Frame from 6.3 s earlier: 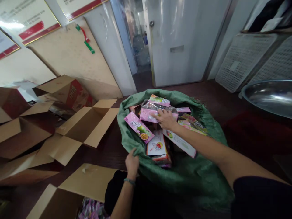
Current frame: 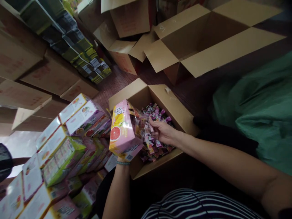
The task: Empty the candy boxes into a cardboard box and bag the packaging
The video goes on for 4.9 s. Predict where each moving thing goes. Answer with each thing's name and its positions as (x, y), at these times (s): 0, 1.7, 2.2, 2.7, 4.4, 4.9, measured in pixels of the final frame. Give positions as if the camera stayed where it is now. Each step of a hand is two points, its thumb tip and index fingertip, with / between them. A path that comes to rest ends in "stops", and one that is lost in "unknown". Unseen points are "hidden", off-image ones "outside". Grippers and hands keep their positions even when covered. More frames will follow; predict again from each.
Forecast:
pink and yellow grapefruit candy box: (126, 130) (128, 122) (122, 123) (134, 125) (125, 138) (208, 141)
right hand: (145, 118)/(150, 125) (146, 126)/(151, 133) (143, 129)/(147, 134) (144, 128)/(147, 133) (146, 143)/(141, 140) (158, 132)/(160, 133)

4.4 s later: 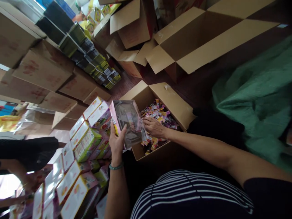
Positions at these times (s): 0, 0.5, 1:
pink and yellow grapefruit candy box: (128, 123) (175, 116) outside
right hand: (145, 128)/(141, 126) (155, 120)/(156, 121) outside

